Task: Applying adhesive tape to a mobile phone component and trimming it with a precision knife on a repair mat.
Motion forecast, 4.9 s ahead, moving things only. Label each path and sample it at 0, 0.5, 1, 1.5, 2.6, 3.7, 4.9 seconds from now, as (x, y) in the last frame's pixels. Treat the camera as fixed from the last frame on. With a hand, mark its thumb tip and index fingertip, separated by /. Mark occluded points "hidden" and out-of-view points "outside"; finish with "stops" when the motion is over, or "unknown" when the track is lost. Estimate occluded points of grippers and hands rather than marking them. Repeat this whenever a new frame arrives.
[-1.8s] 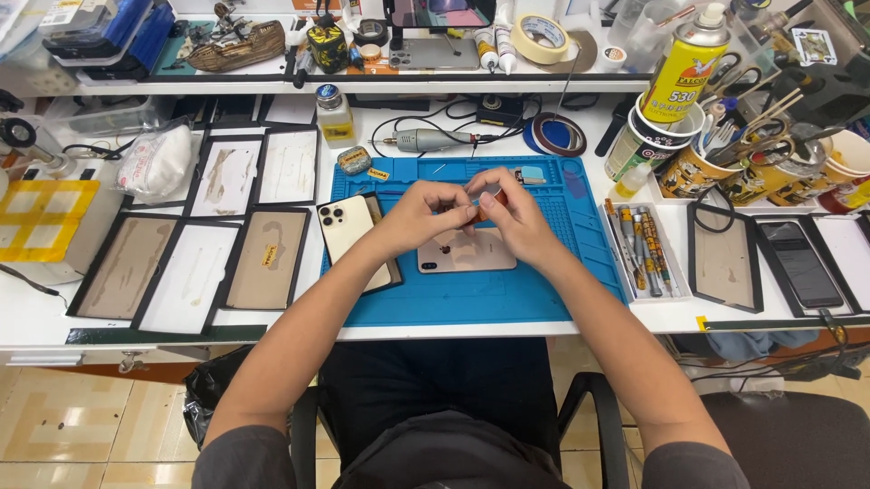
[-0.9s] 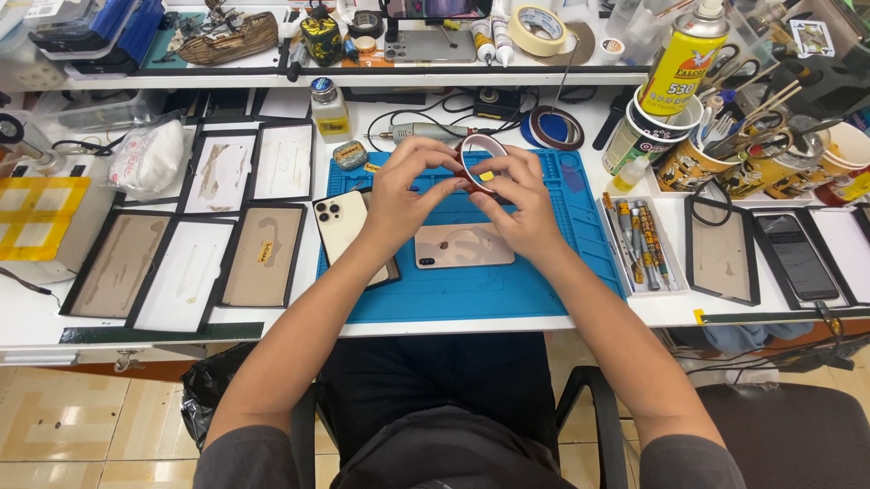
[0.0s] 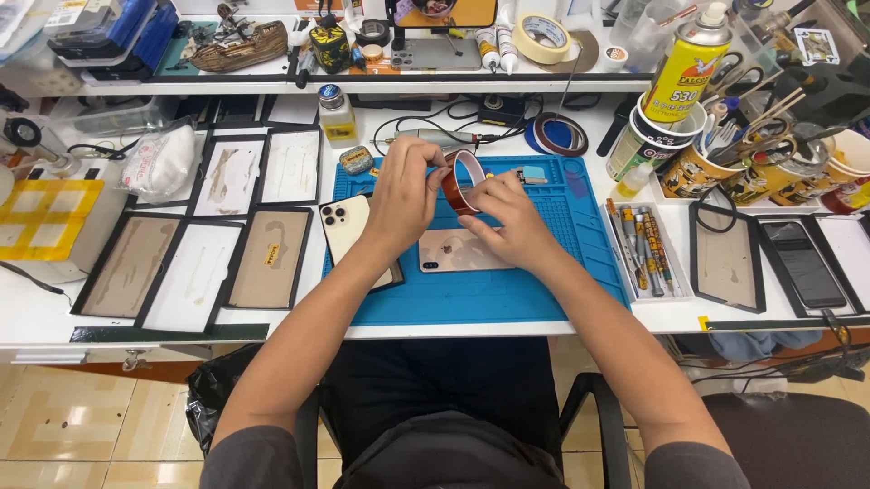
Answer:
left hand: (444, 164)/(441, 167) (445, 165)/(444, 156) (441, 172)/(440, 169) (446, 166)/(443, 166) (441, 156)/(444, 147) (434, 157)/(434, 160) (425, 152)/(424, 146)

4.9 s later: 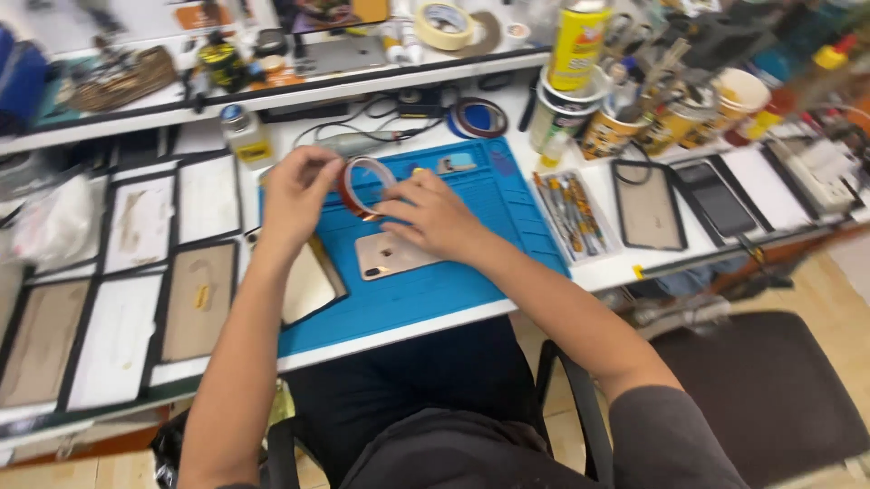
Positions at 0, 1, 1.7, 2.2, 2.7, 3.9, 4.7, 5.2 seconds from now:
amber polyimide tape roll: (366, 189) (339, 183) (332, 233) (333, 235) (329, 237) (331, 232) (399, 246) (440, 225)
gold-handled scissors: hidden hidden (665, 82) (659, 81) (707, 177) (516, 225) (460, 208) (460, 208)
left hand: (337, 161)/(336, 154) (284, 140)/(287, 140) (329, 171)/(325, 163) (330, 171)/(329, 168) (327, 170)/(325, 169) (322, 167)/(325, 162) (332, 199)/(333, 193) (364, 224)/(364, 226)
right hand: (380, 222)/(376, 210) (583, 93)/(582, 76) (661, 80)/(676, 70) (667, 83)/(668, 76) (728, 183)/(711, 180) (522, 242)/(522, 217) (406, 270)/(407, 263) (457, 233)/(456, 222)

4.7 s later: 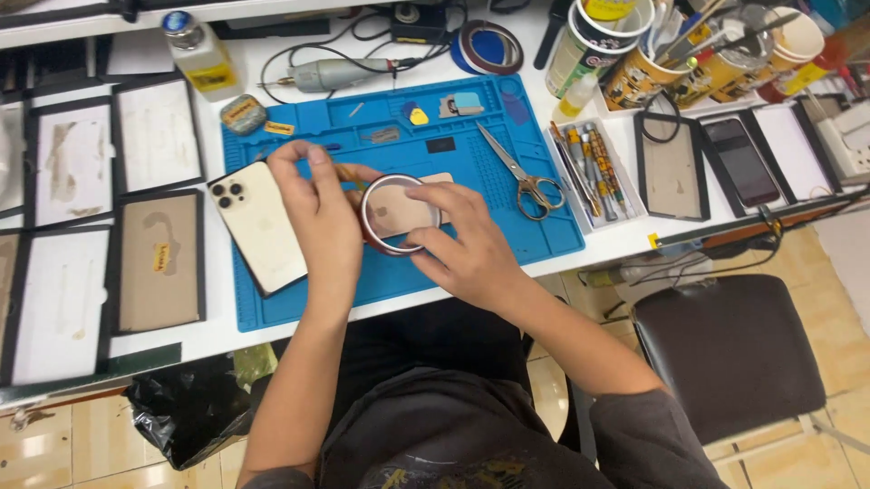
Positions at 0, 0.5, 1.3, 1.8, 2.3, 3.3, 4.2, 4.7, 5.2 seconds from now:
amber polyimide tape roll: (398, 215) (447, 189) (468, 167) (484, 163) (461, 165) (474, 161) stops
left hand: (314, 154)/(315, 145) (354, 184)/(353, 186) (353, 184)/(351, 188) (353, 186)/(351, 190) (350, 190)/(347, 191) (352, 192)/(348, 194) (341, 176)/(332, 182) (328, 201)/(302, 176) (336, 249)/(328, 167)
right hand: (405, 242)/(408, 236) (464, 197)/(463, 183) (454, 172)/(458, 161) (472, 162)/(465, 152) (444, 172)/(442, 160) (399, 232)/(436, 187) (377, 235)/(412, 183) (356, 241)/(399, 190) (344, 239)/(385, 193)

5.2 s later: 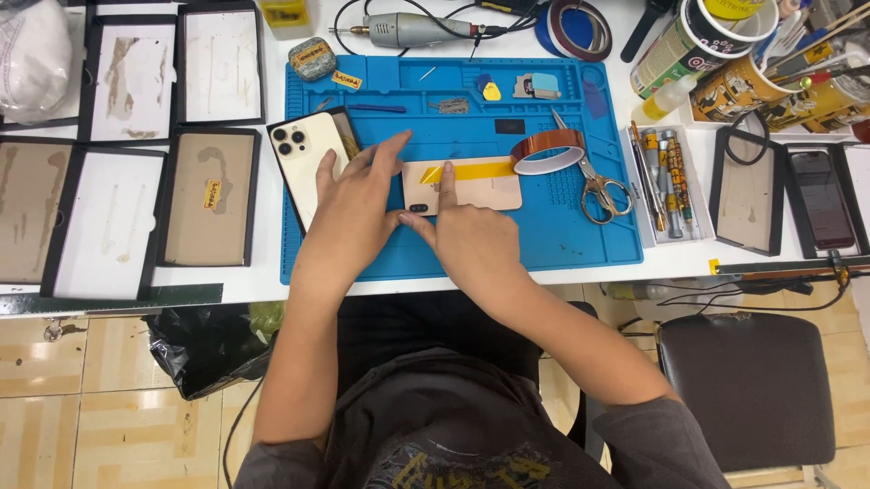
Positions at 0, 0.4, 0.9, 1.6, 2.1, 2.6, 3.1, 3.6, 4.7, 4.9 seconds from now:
thin brown-handled metal tool: (642, 171) (642, 171) (642, 171) (642, 171) (642, 171) (699, 150) (701, 171) (689, 179) stops
left hand: (393, 221)/(404, 134) (402, 222)/(409, 132) (413, 229)/(435, 158) (486, 235)/(489, 183) (527, 234)/(530, 187) (550, 222)/(550, 175) stops
right hand: (407, 212)/(453, 171) (431, 218)/(431, 178) (472, 226)/(468, 172) (516, 224)/(531, 174) (725, 209)/(746, 197) (735, 189)/(729, 181) (719, 200)/(726, 199) (693, 219)/(711, 209) unknown

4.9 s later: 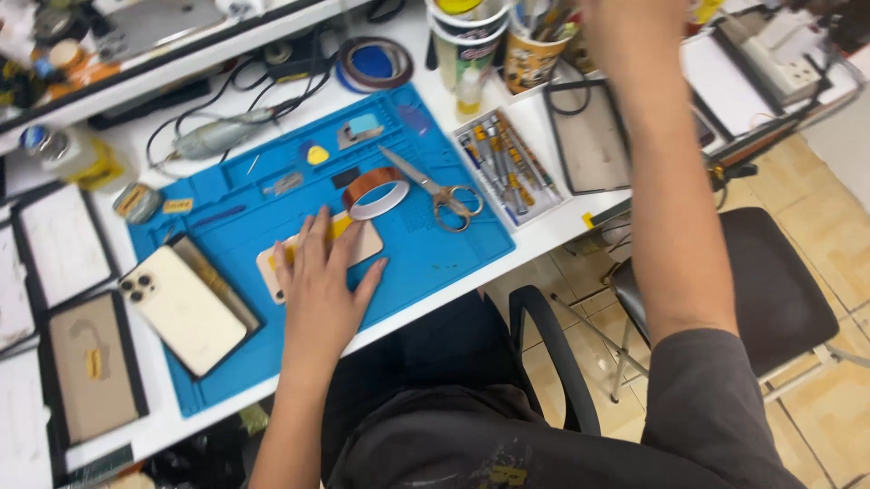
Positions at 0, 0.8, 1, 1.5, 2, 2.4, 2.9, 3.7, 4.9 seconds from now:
amber polyimide tape roll: (375, 193) (357, 200) (346, 201) (330, 209) (330, 209) (330, 209) (330, 209) (343, 216) (357, 186)
precision knife with yellow band: hidden (397, 271) (381, 281) (325, 292) (318, 279) (323, 282) (337, 301) (371, 220) (359, 186)
left hand: (382, 264)/(359, 225) (328, 224)/(318, 195) (315, 226)/(320, 205) (320, 288)/(302, 222) (318, 278)/(322, 221) (320, 277)/(322, 233) (320, 287)/(319, 230) (326, 282)/(317, 240) (337, 274)/(328, 221)
right hand: (562, 11)/outside (430, 254)/(394, 260) (412, 262)/(381, 272) (318, 279)/(310, 265) (311, 261)/(304, 248) (314, 264)/(309, 256) (326, 282)/(320, 275) (351, 218)/(371, 223) (357, 179)/(354, 182)

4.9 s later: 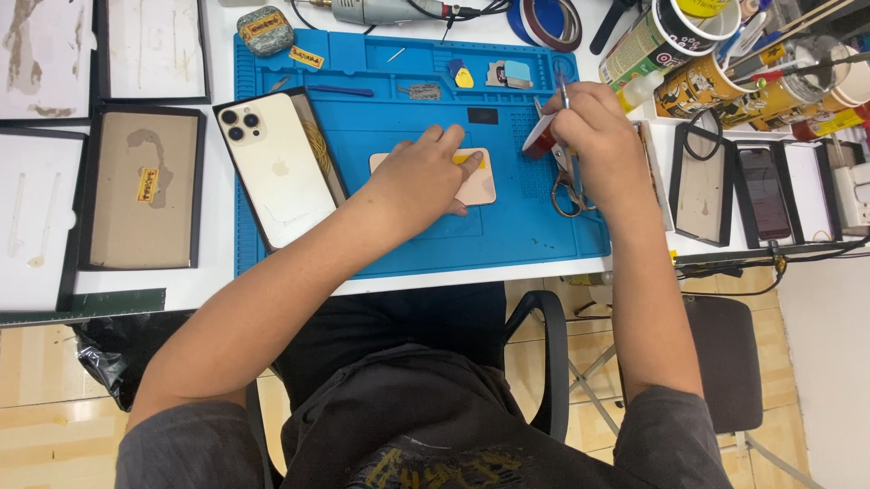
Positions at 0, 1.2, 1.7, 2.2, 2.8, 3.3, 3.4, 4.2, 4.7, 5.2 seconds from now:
amber polyimide tape roll: (541, 134) (519, 83) (496, 72) (418, 14) (441, 39) (447, 44) (444, 41) (493, 97) (487, 186) (520, 193)
gold-handled scissors: (565, 183) (565, 183) (565, 183) (565, 183) (599, 150) (623, 180) (656, 175) hidden hidden hidden
precision knife with yellow band: (570, 136) (563, 111) (552, 110) (558, 111) (529, 127) stops
left hand: (462, 208)/(479, 153) (491, 71)/(479, 63) (449, 51)/(450, 52) outside (395, 0)/(403, 3) (399, 2)/(407, 4) outside/(406, 0) (457, 56)/(452, 67) (442, 167)/(440, 171) (410, 179)/(410, 184)
right hand: (550, 127)/(560, 130) (563, 95)/(573, 124) (536, 92)/(548, 110) (591, 84)/(564, 52) (578, 145)/(610, 132) (601, 204)/(629, 178) (627, 190)/(650, 162) (734, 89)/(773, 36) (494, 199)/(493, 181) (533, 208)/(538, 197)

